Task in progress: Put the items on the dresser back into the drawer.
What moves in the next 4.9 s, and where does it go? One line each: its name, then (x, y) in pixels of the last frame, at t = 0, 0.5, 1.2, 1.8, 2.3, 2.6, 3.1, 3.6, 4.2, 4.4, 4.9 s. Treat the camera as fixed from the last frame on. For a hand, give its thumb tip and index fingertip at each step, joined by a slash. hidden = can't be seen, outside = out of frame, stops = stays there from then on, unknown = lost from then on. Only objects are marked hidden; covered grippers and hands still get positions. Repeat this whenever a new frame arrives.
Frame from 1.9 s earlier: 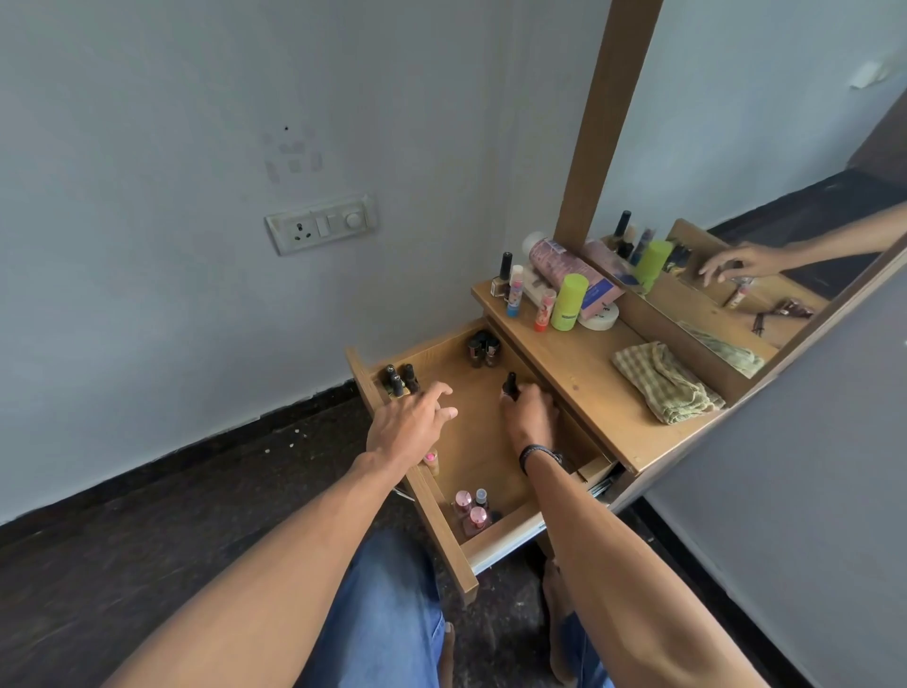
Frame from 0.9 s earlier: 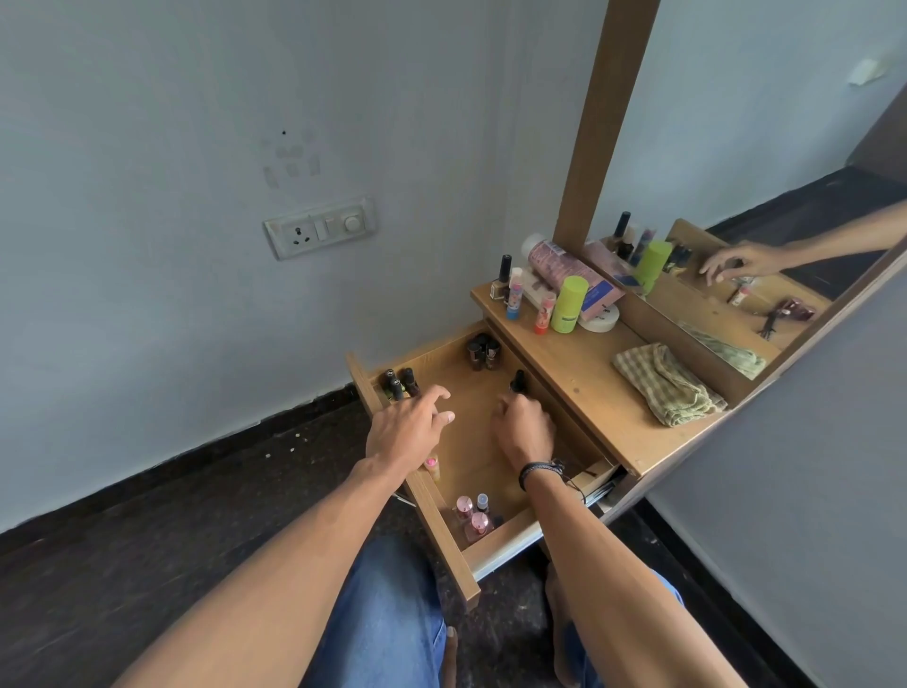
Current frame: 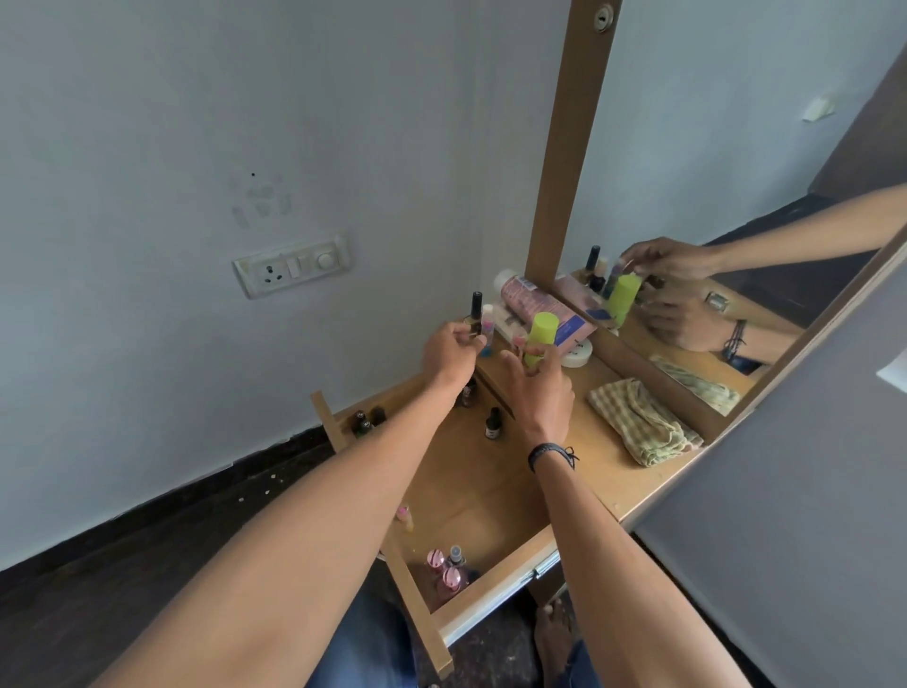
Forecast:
blue lip balm with pale pink cap: (488, 329) (488, 326) (423, 418) (399, 481) (400, 487) stops
coral lip balm with pink cap: (519, 346) (515, 350) (472, 420) (420, 517) (415, 527) stops
left hand: (483, 337)/(470, 330) (501, 342)/(491, 335) (431, 430)/(423, 419) (386, 483)/(405, 480) (384, 483)/(413, 488) (377, 480)/(410, 495) (372, 478)/(408, 495) (415, 502)/(413, 497) (411, 512)/(408, 489) (410, 512)/(407, 489) (404, 509)/(405, 487)
right hand: (507, 350)/(530, 355) (511, 354)/(522, 347) (468, 423)/(483, 442) (420, 526)/(425, 514) (420, 532)/(416, 525) stops

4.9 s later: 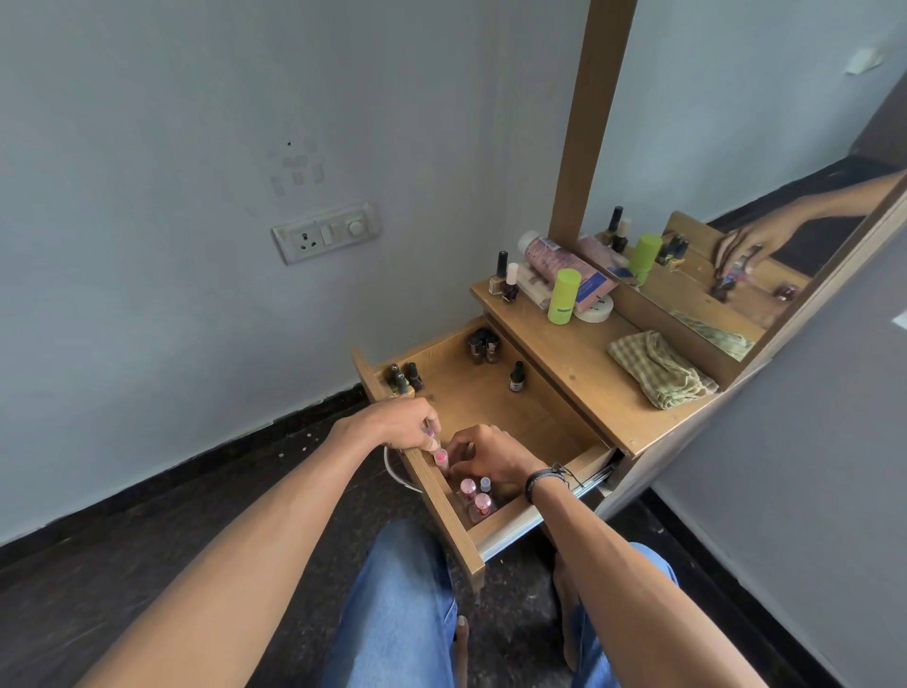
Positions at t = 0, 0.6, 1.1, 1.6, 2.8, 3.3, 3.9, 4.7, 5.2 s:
lime green bottle: (564, 296) (564, 296) (564, 296) (564, 296) (543, 333) (524, 396) (525, 383) stops
left hand: (438, 448)/(438, 431) (446, 455)/(439, 427) (445, 445)/(439, 423) (474, 384)/(474, 366) (487, 366)/(488, 349) (456, 394)/(463, 380) (456, 402)/(456, 391) (471, 362)/(468, 348) (487, 296)/(493, 274)
right hand: (450, 469)/(448, 461) (450, 471)/(447, 458) (460, 470)/(454, 461) (583, 313)/(580, 307) (531, 351)/(555, 352) (516, 410)/(532, 415) (518, 397)/(532, 411) (519, 332)/(524, 341) (506, 288)/(516, 280)

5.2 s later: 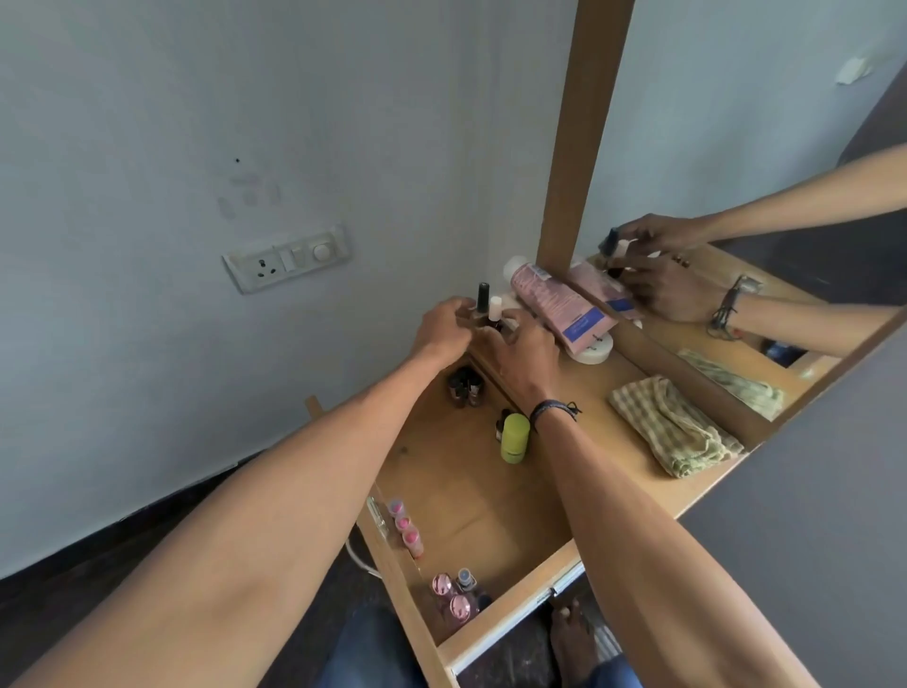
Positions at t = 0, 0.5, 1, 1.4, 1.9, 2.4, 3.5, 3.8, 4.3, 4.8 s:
clear nail polish with tall black cap: (480, 306) (475, 313) (386, 390) (389, 426) (397, 443) (392, 450) (391, 464) (390, 466) stops
dark nail polish with white cap: (495, 315) (496, 321) (450, 356) (437, 423) (421, 441) (412, 444) stops
left hand: (467, 333)/(473, 307) (471, 328)/(472, 312) (389, 402)/(387, 396) (387, 437)/(379, 428) (396, 453)/(385, 444) (396, 460)/(383, 451) (359, 446)/(372, 413) (357, 444)/(345, 398) (353, 445)/(347, 403) (355, 444)/(349, 408)
right hand: (487, 326)/(500, 315) (491, 330)/(501, 333) (444, 370)/(456, 371) (432, 437)/(443, 435) (418, 451)/(429, 450) (426, 457)/(426, 430) (393, 468)/(397, 460) (398, 477)/(400, 462) (399, 475)/(391, 473) (409, 471)/(398, 475)

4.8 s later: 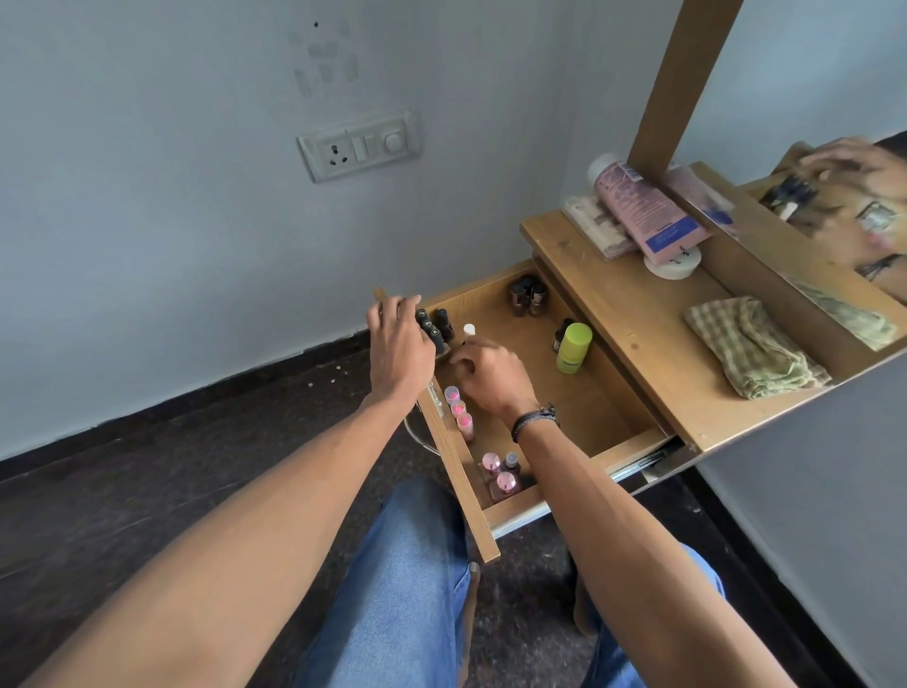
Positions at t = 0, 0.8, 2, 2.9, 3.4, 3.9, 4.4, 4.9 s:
dark nail polish with white cap: (469, 335) (464, 336) (451, 333) stops
pink Vaseline lotion tube: (646, 210) (646, 210) (646, 210) (646, 210) (646, 210) (641, 206) (656, 192) (663, 201)
left hand: (418, 333)/(414, 298) (443, 331)/(424, 296) (442, 340)/(424, 298) (462, 339)/(425, 292) (527, 284)/(505, 242) (608, 314)/(595, 261) (606, 312)/(594, 253) (614, 297)/(596, 235)
right hand: (466, 365)/(455, 368) (472, 350)/(480, 351) (451, 360)/(451, 338) (532, 350)/(535, 329) (656, 286)/(654, 264) (671, 253)/(668, 242) (681, 244)/(683, 240) (694, 205)/(695, 209)

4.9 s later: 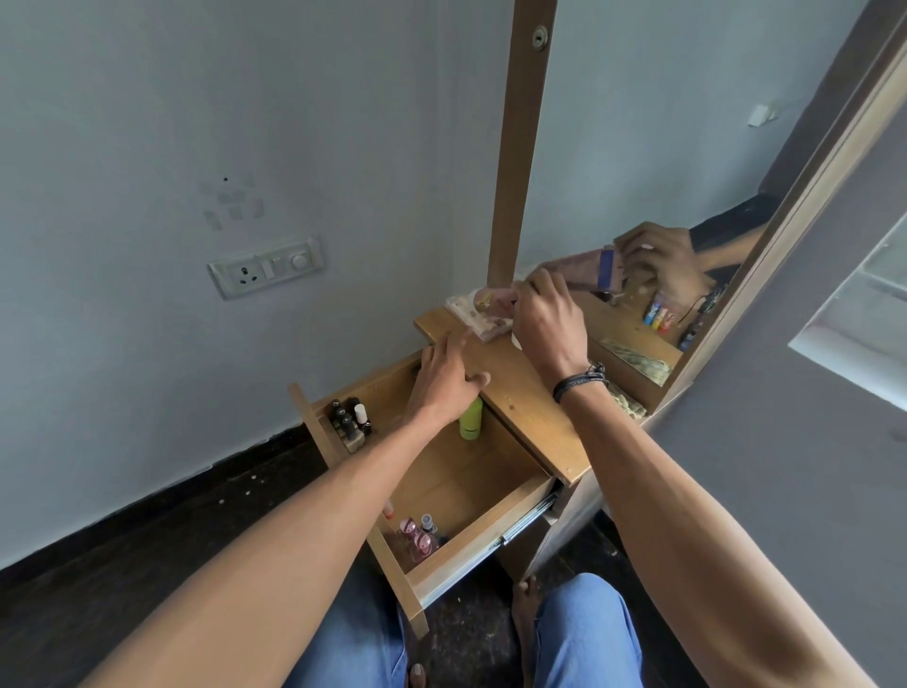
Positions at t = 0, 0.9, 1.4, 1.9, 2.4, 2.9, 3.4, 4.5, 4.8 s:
pink Vaseline lotion tube: (505, 301) (446, 415) (412, 411) (424, 445) (419, 469) (412, 467) (411, 464) (408, 474) (408, 474)
left hand: (488, 372)/(467, 327) (449, 433)/(438, 402) (430, 426)/(410, 420) (399, 441)/(396, 431) (405, 470)/(406, 456) (390, 465)/(400, 450) (391, 466)/(399, 453) (383, 462)/(393, 444) (364, 465)/(362, 424)
right hand: (524, 302)/(527, 304) (441, 351)/(417, 343) (416, 466)/(438, 418) (425, 480)/(451, 445) (417, 490)/(438, 470) (408, 490)/(431, 467) (415, 485)/(431, 467) (454, 464)/(444, 466) (459, 463)/(449, 462)

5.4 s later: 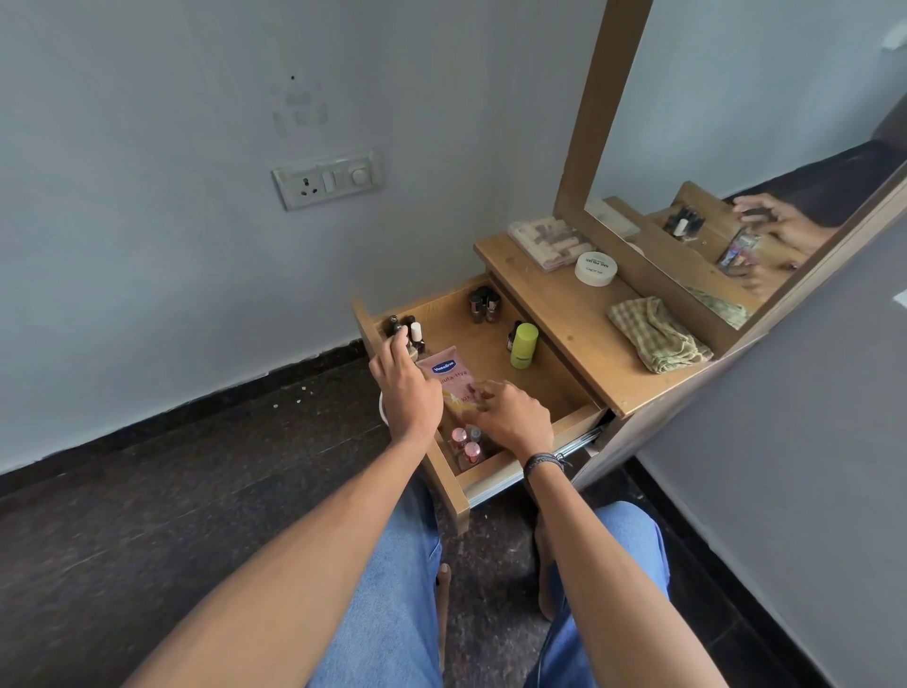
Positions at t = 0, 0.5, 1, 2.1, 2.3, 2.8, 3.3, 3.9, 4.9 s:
pink Vaseline lotion tube: (453, 383) (453, 388) (454, 392) (464, 393) (466, 395) (465, 401) stops
left hand: (417, 376)/(407, 331) (419, 378)/(405, 331) (420, 376)/(414, 333) (453, 386)/(467, 382) (461, 391)/(473, 389) (456, 391)/(467, 393) (449, 381)/(460, 381) (452, 385)/(452, 390) (443, 378)/(453, 372)
right hand: (458, 408)/(473, 382) (453, 408)/(471, 385) (479, 392)/(482, 385) (507, 443)/(497, 436) (503, 447)/(489, 440) (505, 450)/(486, 442) (501, 413)/(486, 414) (473, 424)/(475, 414) (506, 396)/(497, 398)

